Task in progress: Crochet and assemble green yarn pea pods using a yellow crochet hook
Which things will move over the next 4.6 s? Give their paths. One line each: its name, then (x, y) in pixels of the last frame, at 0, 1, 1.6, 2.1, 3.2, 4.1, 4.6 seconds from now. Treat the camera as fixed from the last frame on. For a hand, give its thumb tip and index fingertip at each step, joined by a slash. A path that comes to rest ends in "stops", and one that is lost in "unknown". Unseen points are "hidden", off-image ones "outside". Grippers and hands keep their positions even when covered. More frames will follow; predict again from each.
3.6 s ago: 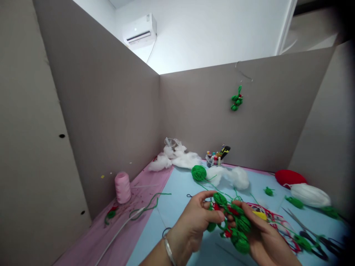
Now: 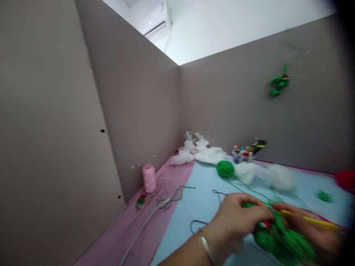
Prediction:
green crocheted pea pod bunch with red trim: (277, 236) (236, 192) (240, 196) (237, 195) (232, 193) stops
yellow crochet hook: hidden (253, 186) (255, 187) (252, 186) (246, 182) stops
loose green yarn strand: hidden (300, 208) (281, 204) (291, 202) (288, 212) (321, 196) (336, 172)
left hand: (277, 219)/(269, 214) (243, 179)/(232, 180) (243, 181)/(235, 184) (239, 179)/(234, 183) (234, 177)/(229, 180) stops

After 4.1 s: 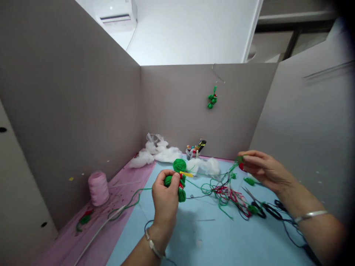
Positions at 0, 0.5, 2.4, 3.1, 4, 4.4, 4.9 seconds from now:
green crocheted pea pod bunch with red trim: (179, 186) (179, 187) (179, 187) (183, 190) (203, 222) (203, 226) (200, 219)
yellow crochet hook: (187, 174) (188, 174) (188, 174) (197, 182) (223, 230) (220, 231) (219, 230)
loose green yarn strand: (227, 177) (233, 161) (229, 199) (241, 183) (213, 188) (205, 189) (208, 191)
left hand: (180, 173)/(177, 176) (180, 173)/(177, 176) (180, 172)/(177, 175) (187, 178)/(183, 180) (210, 212)/(209, 211) (210, 215)/(209, 214) (208, 207)/(207, 206)
right hand: (240, 153)/(237, 154) (240, 137)/(242, 140) (234, 197)/(235, 204) (249, 171)/(258, 180) (211, 195)/(208, 201) (214, 200)/(206, 197) (211, 200)/(203, 193)

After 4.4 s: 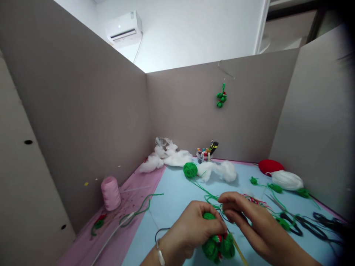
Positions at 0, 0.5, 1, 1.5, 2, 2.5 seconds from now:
green crocheted pea pod bunch with red trim: (217, 242) (214, 233) (212, 233) (215, 238) (206, 216) (210, 245)
yellow crochet hook: (239, 250) (237, 248) (235, 242) (241, 251) (225, 223) (227, 251)
loose green yarn strand: (214, 202) (218, 202) (217, 204) (230, 214) (225, 234) (220, 208)
left hand: (225, 229)/(224, 228) (222, 219)/(221, 218) (218, 220)/(220, 221) (224, 225)/(221, 223) (218, 201)/(210, 203) (233, 234)/(228, 236)
right hand: (229, 211)/(219, 207) (226, 210)/(216, 202) (225, 217)/(216, 212) (233, 200)/(235, 212) (215, 218)/(225, 227) (225, 210)/(221, 218)

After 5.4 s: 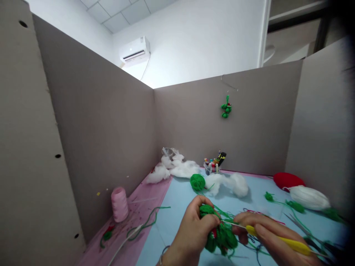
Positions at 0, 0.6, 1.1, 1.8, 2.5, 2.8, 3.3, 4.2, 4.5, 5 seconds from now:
green crocheted pea pod bunch with red trim: (217, 231) (217, 237) (219, 241) (211, 232) (210, 230) (211, 231) (221, 245) (212, 228) (216, 233) (225, 249)
yellow crochet hook: (277, 240) (263, 233) (265, 237) (262, 235) (262, 239) (258, 241) (262, 237) (270, 229) (281, 225) (311, 219)
loose green yarn strand: (229, 219) (228, 225) (230, 228) (228, 229) (231, 235) (230, 239) (238, 241) (240, 227) (244, 224) (250, 225)
left hand: (217, 223)/(212, 210) (225, 224)/(222, 219) (231, 220)/(221, 220) (220, 207)/(215, 216) (220, 206)/(210, 212) (219, 204)/(211, 211) (237, 223)/(222, 229) (205, 197)/(203, 201) (212, 205)/(208, 205) (230, 241)/(223, 229)
right hand: (250, 222)/(240, 231) (244, 215)/(231, 230) (243, 218)/(230, 231) (243, 214)/(228, 224) (241, 220)/(226, 225) (237, 221)/(221, 226) (240, 218)/(230, 232) (248, 209)/(237, 220) (256, 208)/(248, 213) (286, 196)/(270, 202)

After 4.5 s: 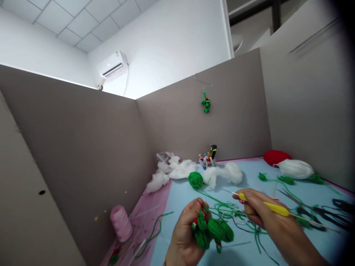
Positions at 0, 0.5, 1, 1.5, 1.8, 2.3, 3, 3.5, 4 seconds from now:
green crocheted pea pod bunch with red trim: (210, 229) (219, 243) (212, 232) (213, 233) (211, 231) (214, 235) (217, 241) (211, 231) (204, 221)
yellow crochet hook: (266, 205) (287, 194) (268, 215) (281, 204) (271, 206) (263, 223) (260, 221) (271, 214) hidden
loose green yarn strand: (236, 213) (241, 213) (230, 216) (234, 213) (230, 210) (228, 221) (231, 230) (229, 216) hidden
left hand: (201, 203)/(201, 203) (222, 233)/(216, 223) (209, 218)/(209, 201) (210, 219)/(212, 208) (209, 218)/(211, 205) (213, 221)/(216, 207) (217, 221)/(220, 217) (208, 207)/(208, 208) (201, 198)/(200, 199)
right hand: (242, 195)/(238, 201) (263, 177)/(254, 186) (242, 205)/(234, 212) (253, 189)/(244, 191) (242, 197)/(236, 199) (235, 209)/(230, 215) (234, 211)/(224, 209) (244, 201)/(234, 212) unknown

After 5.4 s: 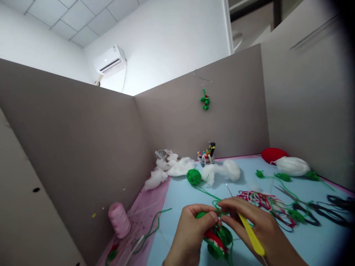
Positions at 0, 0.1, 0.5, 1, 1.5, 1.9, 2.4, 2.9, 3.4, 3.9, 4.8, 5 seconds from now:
green crocheted pea pod bunch with red trim: (216, 237) (215, 236) (218, 239) (216, 236) (214, 233) (216, 236) (221, 247) (221, 250) (214, 240) (214, 234) (218, 241) (220, 242)
yellow crochet hook: (250, 232) (253, 229) (254, 236) (251, 234) (252, 229) (250, 228) (253, 232) (254, 232) (246, 238) (262, 233) (276, 217) (276, 207)
loose green yarn strand: (220, 214) (220, 212) (220, 215) (218, 212) (219, 213) (222, 215) (221, 221) (223, 225) (216, 225) (226, 225) (239, 219) (247, 218)
left hand: (221, 214)/(218, 214) (220, 211)/(216, 213) (222, 213)/(219, 215) (220, 212)/(216, 213) (220, 213)/(217, 212) (220, 220)/(220, 217) (233, 231)/(222, 223) (225, 223)/(222, 226) (215, 209)/(212, 216) (215, 207)/(210, 213) (218, 209)/(214, 217) (217, 209)/(213, 218)
right hand: (224, 214)/(220, 211) (223, 211)/(221, 209) (222, 216)/(220, 221) (222, 213)/(218, 211) (220, 218)/(222, 226) (221, 219)/(228, 227) (222, 222)/(221, 222) (222, 223)/(234, 229) (225, 241)/(220, 235) (224, 221)/(231, 234) (241, 198)/(239, 212) (242, 191)/(247, 206)

